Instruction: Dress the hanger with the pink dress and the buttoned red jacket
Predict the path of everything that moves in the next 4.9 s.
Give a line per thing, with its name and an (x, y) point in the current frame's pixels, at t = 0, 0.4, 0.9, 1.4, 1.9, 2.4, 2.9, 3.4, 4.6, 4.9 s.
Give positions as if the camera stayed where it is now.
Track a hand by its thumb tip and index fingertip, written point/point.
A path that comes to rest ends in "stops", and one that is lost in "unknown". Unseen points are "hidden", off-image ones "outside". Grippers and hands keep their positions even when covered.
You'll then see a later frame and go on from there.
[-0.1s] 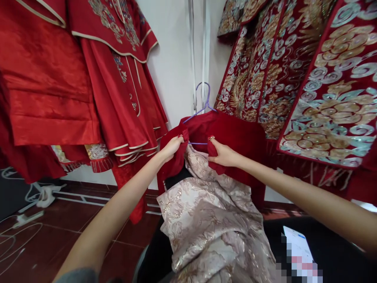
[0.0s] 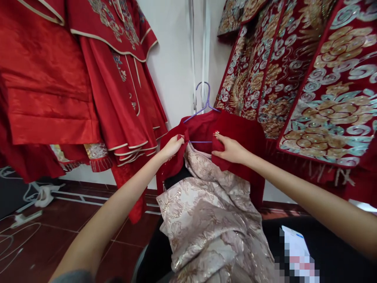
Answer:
red velvet buttoned jacket: (221, 139) (222, 142) (217, 148) (217, 148) (215, 147) (216, 149) (215, 148) (215, 147) (218, 146) (218, 145)
left hand: (186, 142)/(186, 142) (196, 145)/(189, 139) (199, 145)/(192, 141) (197, 148)/(197, 142) (199, 148)/(196, 143) (201, 147)/(198, 142) (203, 146)/(200, 141) (203, 143)/(201, 141) (206, 145)/(205, 141) (202, 142)/(204, 140)
right hand: (212, 154)/(212, 141) (221, 144)/(221, 132) (202, 144)/(204, 141) (205, 142)/(203, 140) (206, 143)/(203, 141) (204, 143)/(201, 141) (205, 141)/(203, 140) (205, 140)/(203, 138) (209, 141)/(206, 137) (207, 139)/(206, 132)

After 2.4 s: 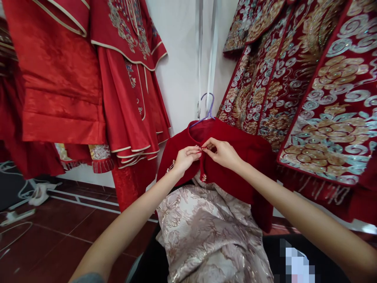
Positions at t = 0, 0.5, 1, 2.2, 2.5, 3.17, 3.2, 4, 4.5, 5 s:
left hand: (203, 154)/(200, 149) (205, 154)/(203, 148) (205, 150)/(204, 148) (208, 152)/(208, 149) (204, 149)/(207, 147) (202, 145)/(208, 147) (202, 145)/(208, 147) (207, 146)/(209, 146) (206, 148)/(207, 146) (205, 150)/(206, 146)
right hand: (206, 150)/(204, 148) (207, 149)/(205, 147) (207, 147)/(206, 145) (211, 149)/(209, 145) (210, 147)/(209, 140) (209, 148)/(208, 138) (208, 148)/(207, 138) (209, 147)/(209, 138) (209, 146)/(209, 142) (212, 151)/(215, 144)

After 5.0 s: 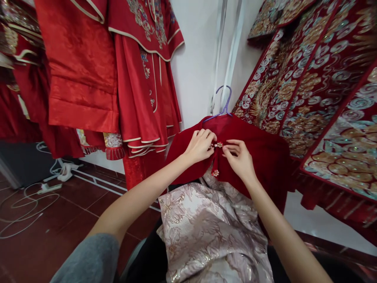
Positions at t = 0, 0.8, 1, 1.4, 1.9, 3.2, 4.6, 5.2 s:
left hand: (214, 148)/(216, 143) (183, 156)/(194, 163) (187, 158)/(194, 160) (186, 157)/(195, 157) (189, 156)/(197, 154) (190, 158)/(192, 157) (194, 159)/(192, 155) (198, 170)/(195, 167)
right hand: (223, 149)/(227, 142) (215, 177)/(218, 170) (214, 176)/(218, 170) (210, 177)/(215, 170) (206, 172)/(208, 164) (195, 159)/(195, 157) (197, 156)/(195, 154) (220, 171)/(215, 169)

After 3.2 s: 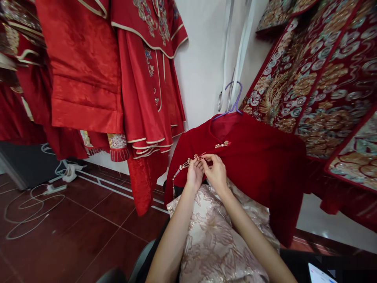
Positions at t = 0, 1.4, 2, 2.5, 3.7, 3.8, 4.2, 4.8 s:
pink brocade dress: (219, 237) (219, 237) (219, 237) (245, 238) (225, 243) (224, 243) (236, 253) (236, 253)
red velvet buttoned jacket: (236, 159) (236, 158) (237, 152) (242, 155) (240, 159) stops
left hand: (197, 158)/(200, 158) (203, 160)/(200, 156) (208, 172)/(204, 168) (261, 205)/(260, 188) unknown
right hand: (204, 160)/(203, 158) (206, 157)/(204, 154) (233, 173)/(226, 171) (270, 208)/(267, 206) (230, 201)/(231, 201) (224, 201)/(227, 195) (225, 193)/(230, 190) (234, 189)/(238, 189)

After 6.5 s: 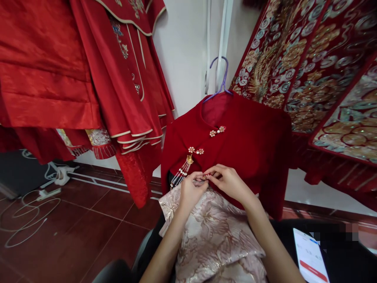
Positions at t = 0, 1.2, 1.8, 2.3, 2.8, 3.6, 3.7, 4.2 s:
right hand: (209, 176)/(204, 175) (211, 178)/(207, 175) (210, 178)/(208, 175) (209, 179)/(208, 176) (209, 177)/(207, 176) (241, 174)/(239, 169) (234, 176)/(231, 172) (212, 179)/(214, 179)

